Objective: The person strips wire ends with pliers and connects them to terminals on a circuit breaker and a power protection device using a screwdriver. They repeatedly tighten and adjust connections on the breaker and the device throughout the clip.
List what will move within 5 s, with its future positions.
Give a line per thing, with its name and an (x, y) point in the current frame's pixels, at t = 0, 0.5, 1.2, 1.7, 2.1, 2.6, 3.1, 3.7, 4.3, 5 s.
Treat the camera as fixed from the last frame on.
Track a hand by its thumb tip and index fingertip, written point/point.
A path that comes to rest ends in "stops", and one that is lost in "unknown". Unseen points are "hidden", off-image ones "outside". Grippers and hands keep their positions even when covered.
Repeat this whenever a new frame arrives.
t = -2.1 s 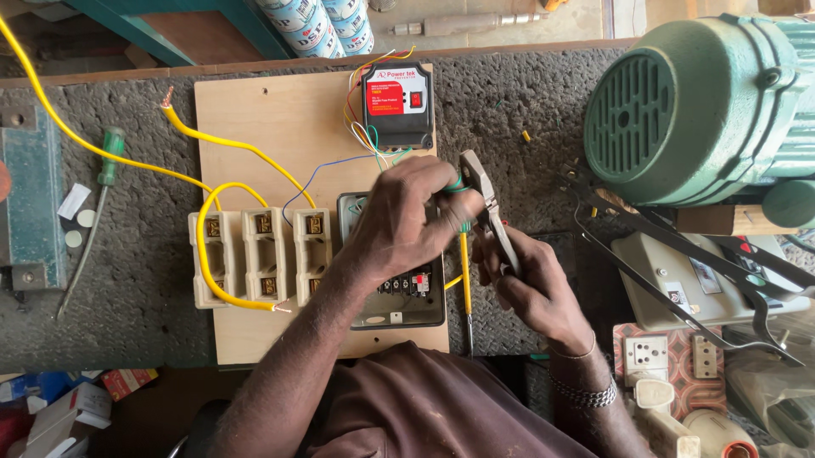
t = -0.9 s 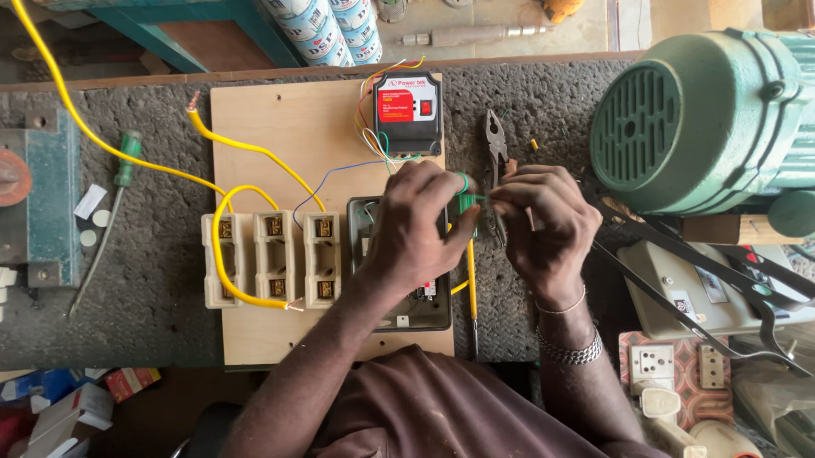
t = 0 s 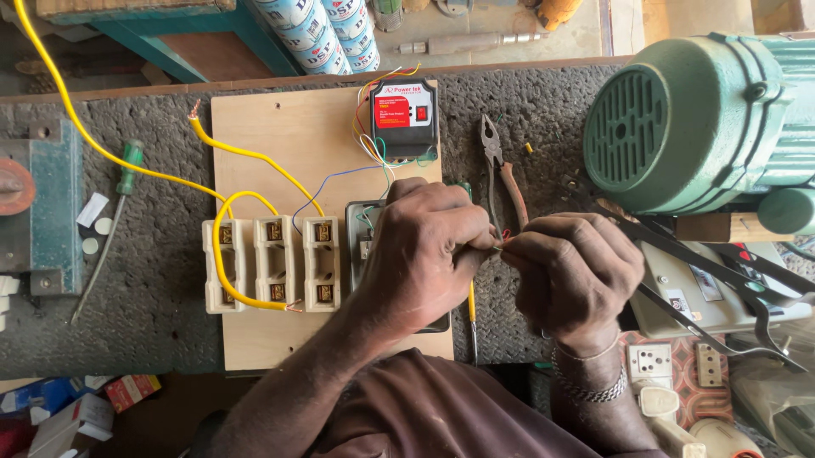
thin green wire: (495, 244) (449, 215) (390, 178) (498, 240) (498, 238) (464, 185) (454, 183) (480, 247) stops
thin white wire: (371, 149) (371, 149) (371, 149) (371, 149) (371, 149) (371, 149) (369, 147) (367, 145) (360, 160) (362, 179)
left hand: (491, 246)/(484, 240) (459, 256)/(481, 231) (407, 246)/(399, 233) (464, 249)/(487, 236) (460, 235)/(460, 229) (448, 188)/(464, 168) (422, 189)/(420, 147) (382, 153)/(351, 123) (332, 166)/(330, 153) (339, 161)/(334, 132)
right hand: (503, 235)/(519, 240) (515, 269)/(517, 239) (487, 272)/(490, 247) (520, 248)/(534, 244) (501, 240)/(524, 208) (531, 222)/(532, 205) (493, 221)/(480, 208) (513, 193)/(505, 187) (406, 136)/(405, 126) (438, 139)/(415, 119)

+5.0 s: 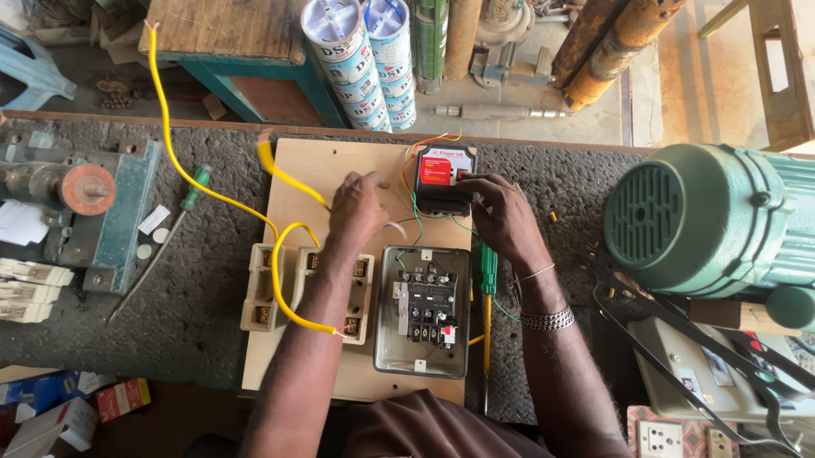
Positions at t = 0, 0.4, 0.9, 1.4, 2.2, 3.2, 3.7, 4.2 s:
thin white wire: (396, 228) (405, 206) (408, 196) (406, 199) (408, 182) (516, 256) (518, 266) (520, 264)
left hand: (378, 208)/(378, 182) (379, 190)/(378, 187) (405, 172)/(387, 172) (384, 173)/(371, 149) (388, 149)/(391, 139) (511, 260)/(504, 259) stops
right hand: (477, 204)/(459, 184) (477, 212)/(460, 186) (476, 217)/(459, 188) (478, 215)/(458, 185) (483, 215)/(462, 188) (605, 232)/(598, 237) (562, 257)/(565, 262) (561, 259)/(568, 249)

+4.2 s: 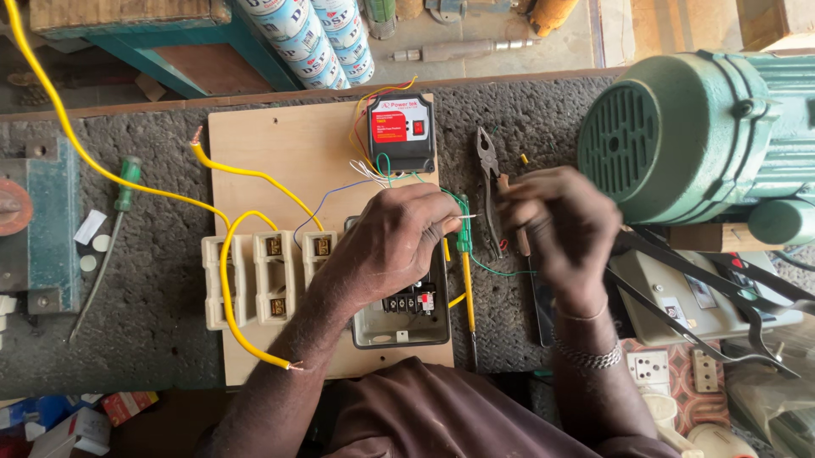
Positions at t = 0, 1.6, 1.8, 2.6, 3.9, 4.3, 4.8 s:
thin white wire: (463, 216) hidden (420, 180) (456, 233) (473, 228) (458, 221) (340, 191)
left hand: (456, 219)/(450, 219) (464, 185)/(443, 179) unknown
right hand: (507, 203)/(514, 192) (446, 231)/(444, 184) (438, 229)/(435, 198) (483, 241)/(493, 224) (483, 234)/(487, 226) (473, 226)/(476, 217) (423, 209)/(433, 193)

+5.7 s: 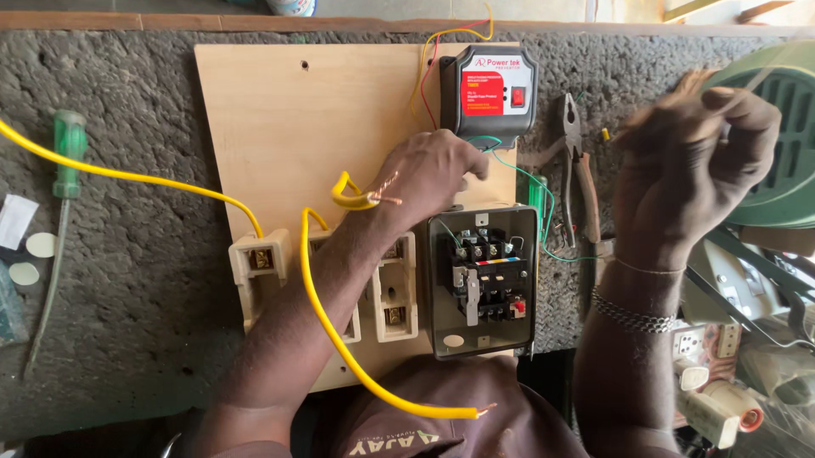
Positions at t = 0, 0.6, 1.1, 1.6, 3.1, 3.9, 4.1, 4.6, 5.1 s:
thin white wire: (541, 158) (483, 186) (479, 176) (478, 186) (442, 148) (445, 161) (446, 161) (446, 165) (484, 179)
left hand: (464, 178)/(477, 173) (439, 170)/(441, 161) (438, 171)/(440, 166) (441, 170)/(442, 165) (448, 234)/(454, 223) (447, 243)/(437, 243) (439, 242)/(429, 244) (437, 235)/(430, 241) (475, 229)/(465, 230)
right hand: (705, 120)/(693, 114) (512, 175)/(498, 171) (499, 154)/(499, 159) (517, 142)/(522, 138) (493, 184)/(470, 185) (491, 189)/(470, 190) (487, 190)/(470, 192) (481, 189)/(471, 190) (535, 202)/(530, 186)

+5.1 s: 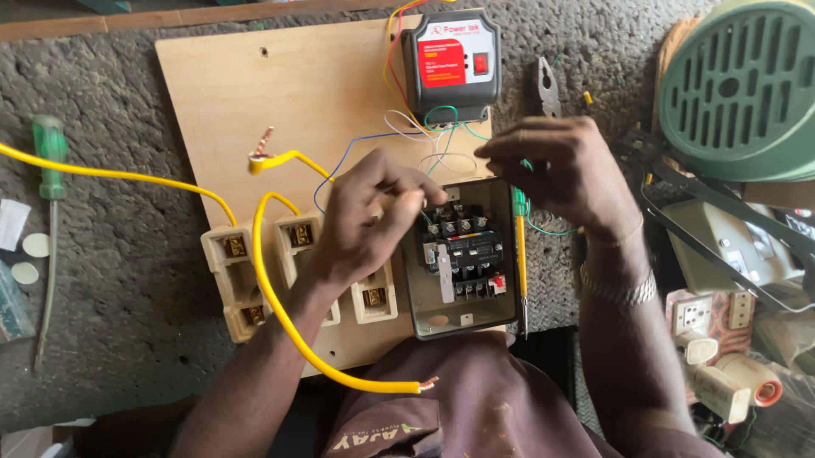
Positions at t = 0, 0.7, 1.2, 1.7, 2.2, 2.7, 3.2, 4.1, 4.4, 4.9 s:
green-handled screwdriver with yellow shaft: (520, 237) (520, 237) (520, 237) (520, 237) (520, 237) (514, 214) (581, 196) (626, 191) (625, 193) (602, 197)
thin white wire: (427, 142) (409, 125) (417, 132) (419, 133) (412, 131) (423, 134) stops
left hand: (422, 194)/(413, 196) (443, 186)/(449, 164) (440, 190)/(432, 181) (436, 193)/(429, 188) (435, 196)/(430, 188) (437, 199)/(435, 188) (419, 211)/(416, 216) (424, 203)/(435, 208) (422, 206)/(441, 200) (423, 207)/(426, 208)
right hand: (493, 165)/(485, 150) (457, 187)/(454, 173) (457, 192)/(461, 179) (458, 193)/(464, 183) (451, 187)/(458, 182) (516, 216)/(533, 197) (548, 180)/(579, 139) (634, 194)/(673, 170) (624, 199)/(699, 162) (593, 207)/(671, 165)

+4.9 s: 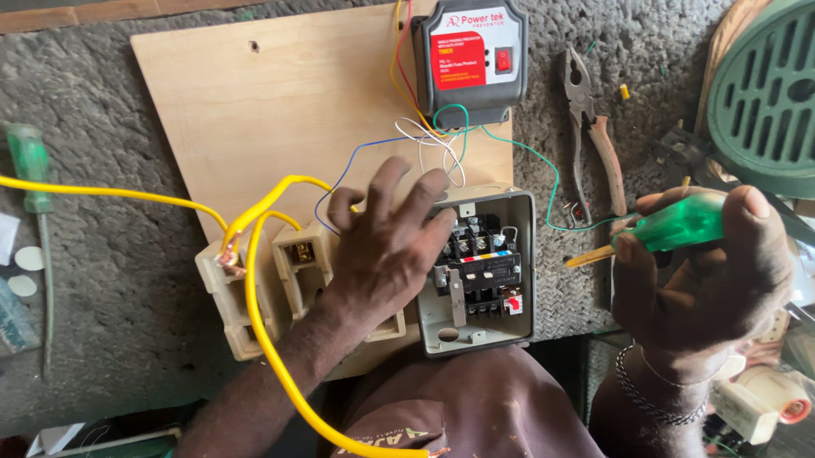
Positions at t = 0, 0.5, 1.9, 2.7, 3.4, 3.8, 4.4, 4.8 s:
green-handled screwdriver with yellow shaft: (643, 237) (630, 191) (548, 124) stops
right hand: (629, 242)/(738, 215) (614, 189)/(695, 136) (493, 234)/(473, 212) (488, 228)/(475, 214) (487, 225)/(486, 222) (487, 225)/(493, 226) stops

